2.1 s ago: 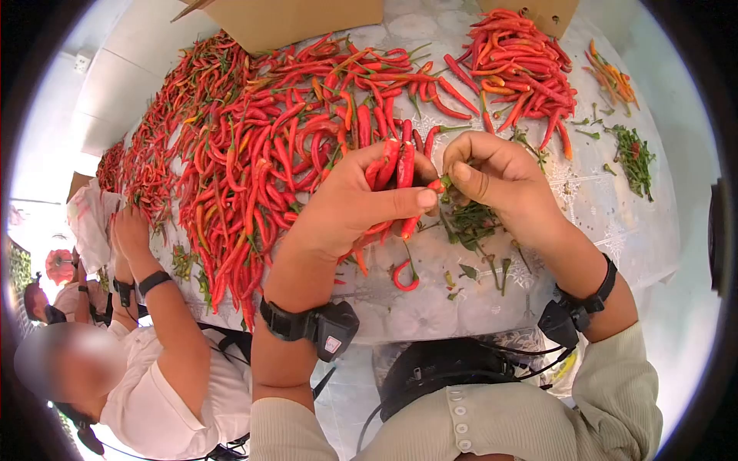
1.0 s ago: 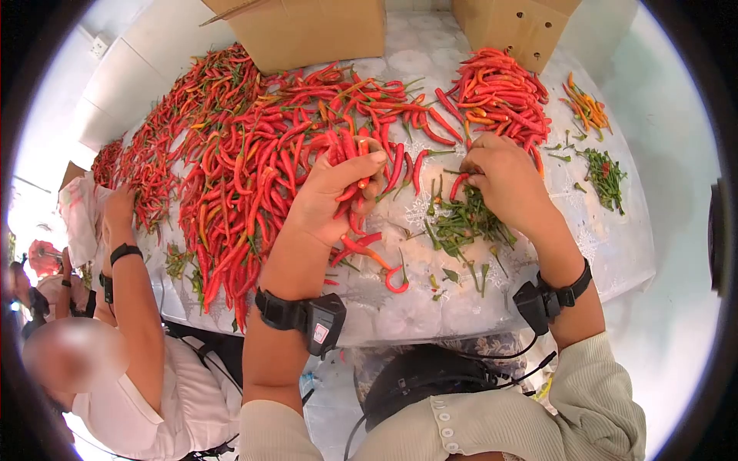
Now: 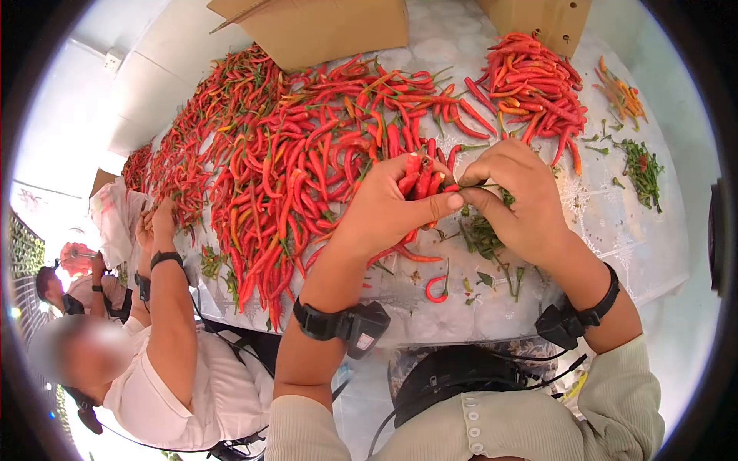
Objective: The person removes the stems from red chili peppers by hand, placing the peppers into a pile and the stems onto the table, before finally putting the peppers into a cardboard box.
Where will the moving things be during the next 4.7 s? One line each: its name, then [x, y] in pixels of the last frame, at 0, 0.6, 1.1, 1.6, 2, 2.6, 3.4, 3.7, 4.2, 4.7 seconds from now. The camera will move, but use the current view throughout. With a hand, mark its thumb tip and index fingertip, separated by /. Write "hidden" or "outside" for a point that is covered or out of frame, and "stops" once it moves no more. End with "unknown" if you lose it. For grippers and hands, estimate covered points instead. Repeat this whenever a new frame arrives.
bunch of red chili peppers: [420, 180] [418, 188] [421, 196] [409, 197] [392, 189] [365, 174] [376, 172] [411, 192] [427, 176] [472, 62]
small red chili pepper: [450, 190] [455, 202] [455, 213] hidden hidden hidden hidden hidden hidden hidden
pair of red chili peppers: [400, 250] [400, 250] [400, 250] [400, 250] [400, 250] [405, 247] [418, 207] [422, 194] hidden hidden
left hand: [460, 200]/[449, 179] [458, 214]/[449, 197] [455, 221]/[449, 203] [444, 217]/[445, 201] [424, 198]/[430, 189] [371, 148]/[376, 142] [379, 147]/[389, 147] [423, 160]/[436, 171] [447, 194]/[443, 163] [494, 69]/[481, 58]
right hand: [471, 195]/[477, 183] [467, 200]/[470, 197] [466, 203]/[463, 206] [463, 191]/[451, 206] [465, 185]/[470, 173] [433, 249]/[431, 230] [460, 214]/[455, 193] [468, 203]/[465, 179] [471, 202]/[468, 157] [514, 158]/[514, 139]

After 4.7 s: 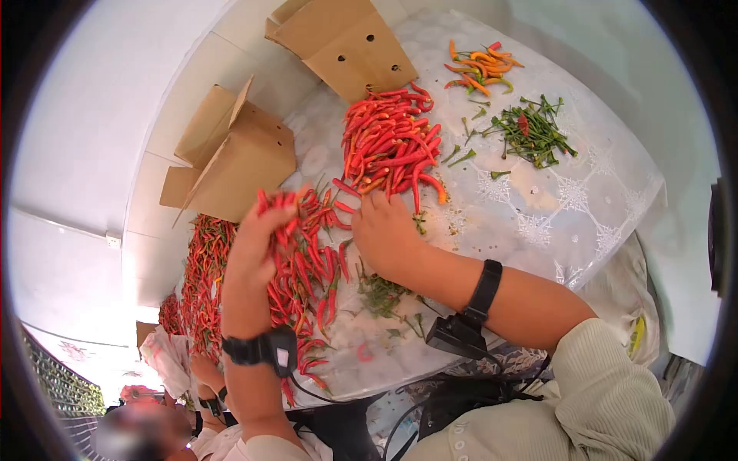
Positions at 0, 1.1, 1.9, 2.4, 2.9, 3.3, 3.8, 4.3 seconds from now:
left hand: [293, 208]/[290, 198] [327, 133]/[319, 121] [308, 243]/[302, 230] [318, 196]/[310, 187] [277, 248]/[279, 242] [368, 214]/[356, 205] [364, 220]/[363, 210] [341, 277]/[336, 264]
right hand: [370, 235]/[365, 219] [366, 287]/[356, 278] [366, 288]/[359, 283] [362, 294]/[355, 289] [350, 302]/[345, 295] [354, 301]/[347, 293] [376, 287]/[368, 283] [465, 149]/[460, 143]

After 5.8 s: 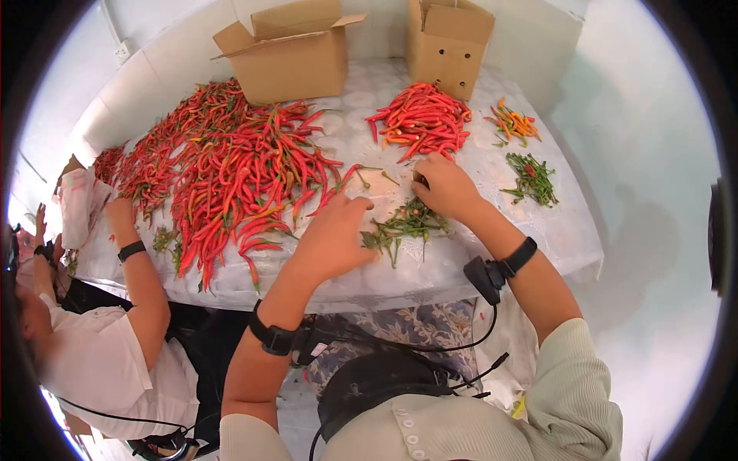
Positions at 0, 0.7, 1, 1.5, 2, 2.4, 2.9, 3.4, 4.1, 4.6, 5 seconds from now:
curled red chili pepper: [330, 251] [330, 251] [330, 251] [330, 251] [330, 251] [330, 251] [330, 251] [338, 239] [344, 168] [360, 154] [358, 164]
pile of green chili stems: [404, 222] [422, 234] [462, 219] [506, 217] [514, 208] [522, 215] [532, 204] stops
left hand: [370, 251]/[367, 207] [361, 187]/[365, 171] [384, 192]/[379, 169] [418, 209]/[412, 194] [484, 229]/[485, 210] [520, 236]/[525, 209] [286, 272]/[281, 262] [316, 221]/[318, 216] [347, 202]/[342, 199] [357, 153]/[351, 144] [362, 166]/[355, 151]
right hand: [419, 184]/[422, 178] [400, 233]/[401, 215] [437, 215]/[432, 204] [486, 203]/[489, 193] [513, 199]/[516, 193] [538, 190]/[540, 176] [349, 268]/[346, 251] [348, 251]/[343, 240] [354, 170]/[360, 168] [371, 152]/[369, 149] [369, 158]/[368, 153]

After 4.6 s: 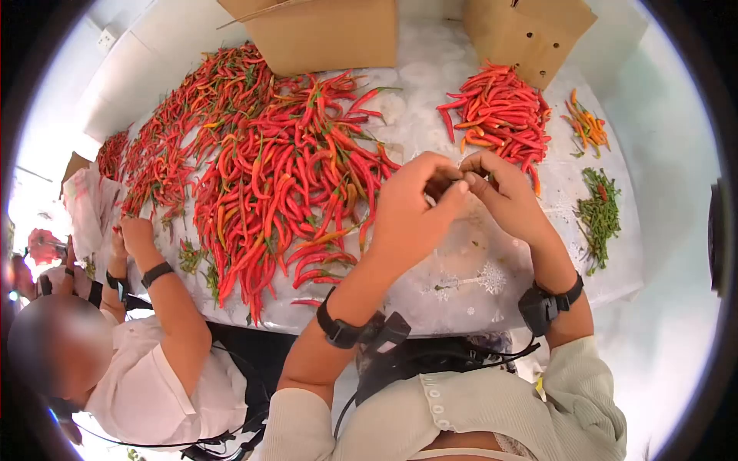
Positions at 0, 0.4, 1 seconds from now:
curled red chili pepper: [452, 180] [448, 191] [455, 197]
right hand: [467, 180]/[463, 173] [466, 191]/[465, 184] [470, 197]/[474, 190]

